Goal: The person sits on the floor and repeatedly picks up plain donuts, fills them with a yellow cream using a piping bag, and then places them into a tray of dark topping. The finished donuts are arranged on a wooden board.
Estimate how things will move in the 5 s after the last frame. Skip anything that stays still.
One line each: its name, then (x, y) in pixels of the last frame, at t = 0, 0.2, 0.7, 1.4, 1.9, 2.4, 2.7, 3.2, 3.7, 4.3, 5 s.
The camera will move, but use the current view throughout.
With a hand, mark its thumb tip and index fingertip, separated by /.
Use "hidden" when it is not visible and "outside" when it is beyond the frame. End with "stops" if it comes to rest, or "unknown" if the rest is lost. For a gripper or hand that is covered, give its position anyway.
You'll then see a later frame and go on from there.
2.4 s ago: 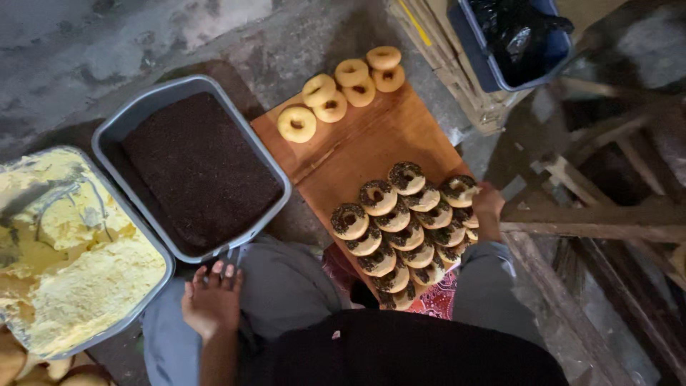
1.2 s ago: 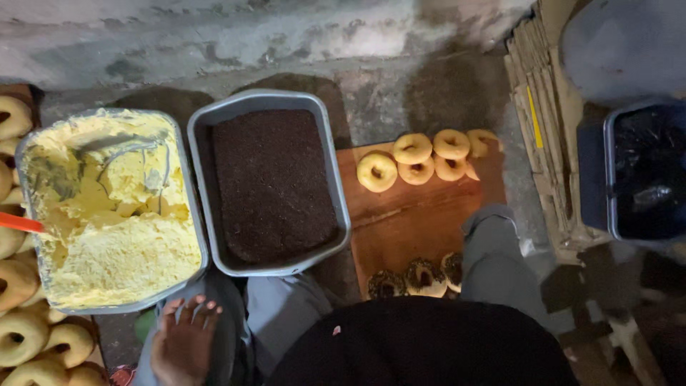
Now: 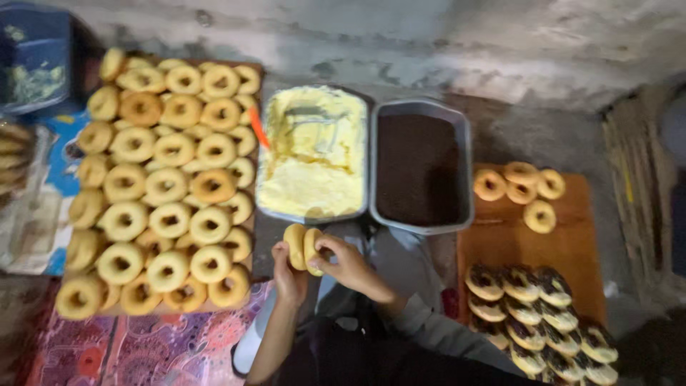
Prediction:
ring donut: (314, 251) (300, 215) (292, 200) (290, 230) (337, 229) (384, 197) (400, 201) (548, 287) (591, 321) stops
ring donut: (296, 246) (286, 254) (283, 239) (285, 234) (322, 227) (321, 233) (341, 248) (389, 253) (395, 255) (423, 202) (553, 281)
left hand: (283, 243)/(294, 233) (280, 255)/(280, 243) (257, 234)/(277, 223) (266, 232)/(287, 218) (315, 238)/(324, 221) (299, 229)/(319, 218) (321, 241)/(338, 234) (372, 241)/(389, 235) (379, 245)/(396, 241) (328, 239)/(339, 240) (321, 237)/(334, 239)
right hand: (310, 262)/(316, 245) (306, 230)/(305, 212) (295, 229)/(286, 216) (312, 237)/(297, 221) (335, 251)/(340, 233) (386, 214)/(381, 193) (399, 211)/(398, 200) (562, 303)/(563, 296) (602, 323)/(610, 326) (424, 205)/(425, 195) (574, 294)/(573, 288)

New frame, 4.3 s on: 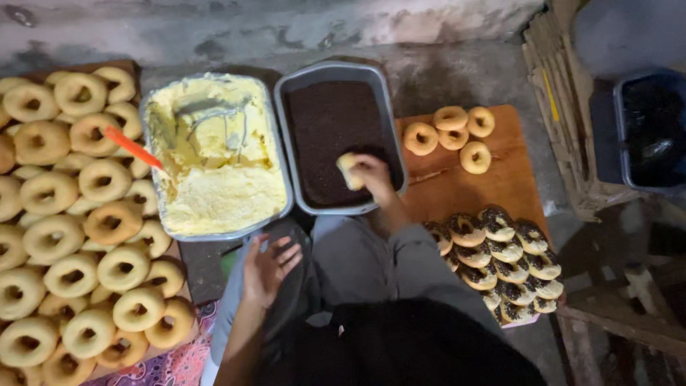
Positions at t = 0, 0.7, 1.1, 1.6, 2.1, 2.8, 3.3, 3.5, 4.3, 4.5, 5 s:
ring donut: (350, 170) (488, 210) (524, 213) (521, 213) (528, 208) (512, 210) stops
ring donut: (475, 158) (475, 158) (475, 158) (475, 158) (475, 158) (462, 112) (358, 158) (305, 216) (223, 192) (200, 241) (244, 202)
ring donut: (450, 118) (450, 118) (450, 118) (450, 118) (450, 118) (450, 118) (344, 172) (280, 230) (216, 249) (208, 250) (236, 238)
left hand: (256, 241)/(270, 237) (251, 241)/(265, 238) (264, 237)/(279, 236) (268, 237)/(281, 235) (264, 238)/(276, 235) (237, 246)/(248, 241) (298, 227)/(295, 213) (279, 227)/(271, 217) (190, 259)/(204, 240) (185, 255)/(202, 233) (207, 243)/(226, 223)
right hand: (351, 173)/(350, 162) (508, 217)/(506, 211) (534, 213)/(539, 209) (517, 242)/(550, 214) (524, 217)/(552, 192) (459, 120)/(482, 111) (364, 166)/(366, 149) (306, 197)/(294, 201) (220, 218)/(205, 205) (223, 238)/(206, 225) (252, 234)/(236, 212)

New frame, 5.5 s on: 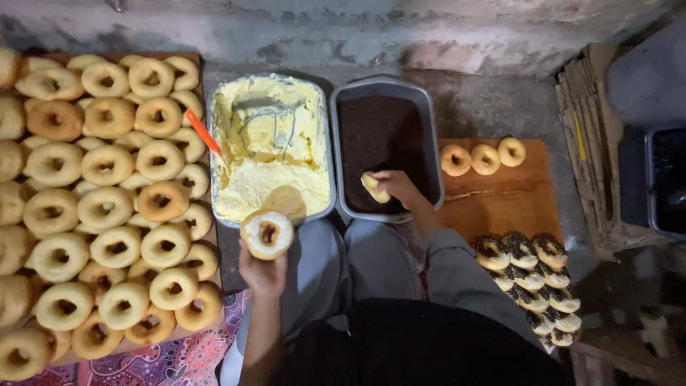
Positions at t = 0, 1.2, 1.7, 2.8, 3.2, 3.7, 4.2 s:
ring donut: (375, 187) (457, 233) stops
ring donut: (267, 234) (377, 274) (381, 189) (461, 210) (452, 214) stops
ring donut: (456, 160) (456, 160) (456, 160) (456, 160) (459, 162) (462, 158) (284, 230)
ring donut: (485, 160) (485, 160) (485, 160) (485, 160) (485, 160) (470, 157) (265, 246)
left hand: (238, 239)/(255, 219) (352, 248)/(366, 247) (284, 237)/(304, 233) (239, 251)/(262, 242) (244, 247)/(268, 238) (320, 226)/(328, 213) (257, 243)/(264, 230)
right hand: (376, 186)/(372, 177) (398, 243)/(376, 242) (376, 192)/(375, 186) (463, 211)/(471, 203) (465, 158)/(469, 160) (461, 156)/(460, 155) (299, 243)/(291, 227)

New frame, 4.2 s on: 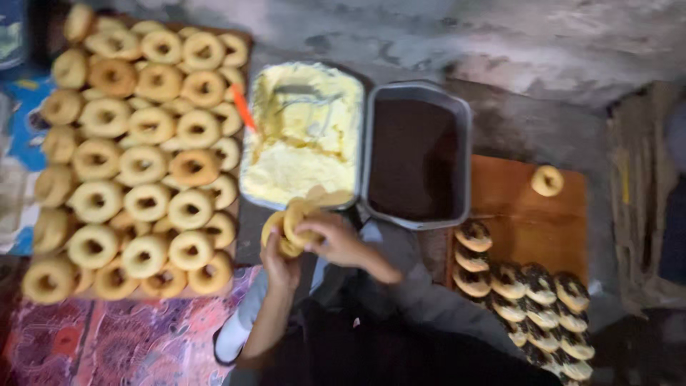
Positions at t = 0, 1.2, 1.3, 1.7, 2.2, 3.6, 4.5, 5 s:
ring donut: (301, 222) (275, 220) (304, 213) (304, 230) (400, 180) (473, 219) stops
ring donut: (280, 234) (262, 230) (271, 235) (282, 227) (301, 232) (377, 259) (488, 213) (470, 200)
left hand: (273, 230)/(282, 219) (247, 228)/(270, 215) (249, 229)/(273, 216) (263, 230)/(286, 214) (275, 228)/(298, 217) (357, 231)/(373, 235) (288, 221)/(308, 224) (276, 227)/(299, 227)
right hand: (313, 238)/(308, 220) (294, 239)/(279, 223) (300, 239)/(291, 222) (301, 243)/(306, 216) (388, 194)/(385, 176) (399, 259)/(393, 239) (500, 221)/(496, 212) (471, 217)/(486, 210)

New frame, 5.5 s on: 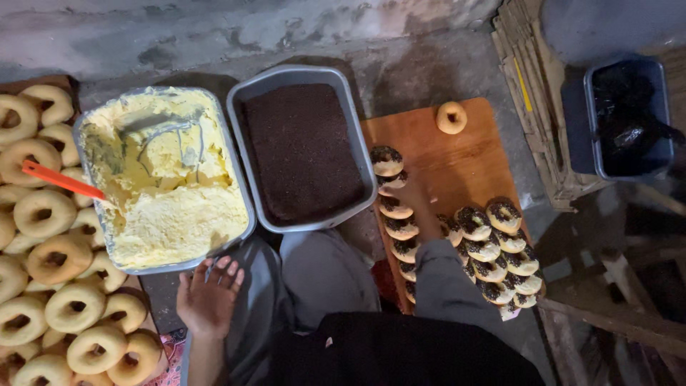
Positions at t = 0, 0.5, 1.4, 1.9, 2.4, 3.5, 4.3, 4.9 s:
ring donut: (451, 118) (449, 123) (204, 278) (160, 223) (213, 177) (178, 220) (210, 271) (293, 141)
pale ring donut: (96, 351) (96, 351) (96, 351) (102, 326) (147, 268) (170, 276) (211, 249) (235, 237)
left hand: (180, 274)/(209, 262) (137, 317)/(164, 303) (162, 291)/(176, 271) (119, 313)/(97, 325) (190, 252)/(162, 260) (142, 282)/(166, 253) (197, 252)/(219, 231) (208, 238)/(230, 219)
right hand: (384, 186)/(406, 158) (420, 142)/(435, 123) (225, 273)/(214, 256) (173, 224)/(156, 216) (230, 179)/(215, 162) (186, 240)/(168, 233) (233, 265)/(219, 257) (298, 151)/(297, 133)

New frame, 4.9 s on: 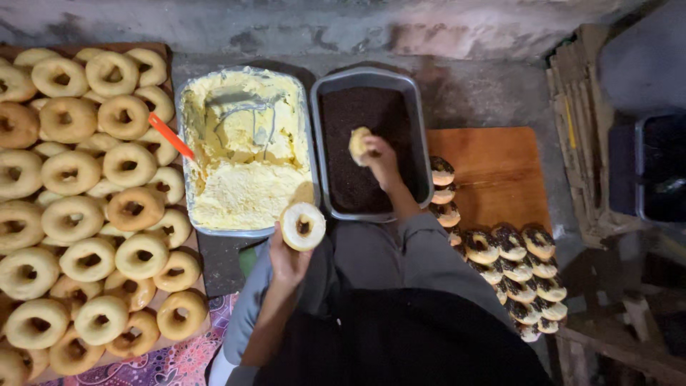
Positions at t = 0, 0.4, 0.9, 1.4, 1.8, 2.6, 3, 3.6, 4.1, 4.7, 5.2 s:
ring donut: (361, 146) (389, 160) (433, 148) stops
pale ring donut: (302, 226) (301, 230) (307, 236) (352, 248) (353, 167) (481, 222) (470, 218) stops
pale ring donut: (101, 320) (101, 320) (101, 320) (101, 320) (101, 320) (101, 320) (101, 320) (100, 310) (185, 242) (255, 272) (236, 250)
pale ring donut: (141, 256) (141, 256) (141, 256) (141, 256) (141, 256) (141, 256) (141, 256) (141, 256) (186, 231) (276, 223) (235, 218)
left hand: (275, 224)/(295, 209) (275, 229)/(291, 214) (278, 232)/(298, 216) (324, 223)/(346, 226) (271, 237)/(287, 237) (255, 244)/(273, 242) (211, 280)/(228, 276) (100, 300)/(81, 333) (197, 240)/(163, 240) (227, 267)/(249, 250) (207, 254)/(230, 237)
right hand: (363, 155)/(365, 139) (407, 164)/(402, 150) (443, 151)/(444, 143) (372, 221)/(356, 213) (356, 175)/(353, 160) (490, 223)/(494, 219) (493, 228)/(494, 229) (443, 197)/(446, 190) (324, 231)/(322, 202) (277, 233)/(276, 210) (252, 232)/(236, 223)

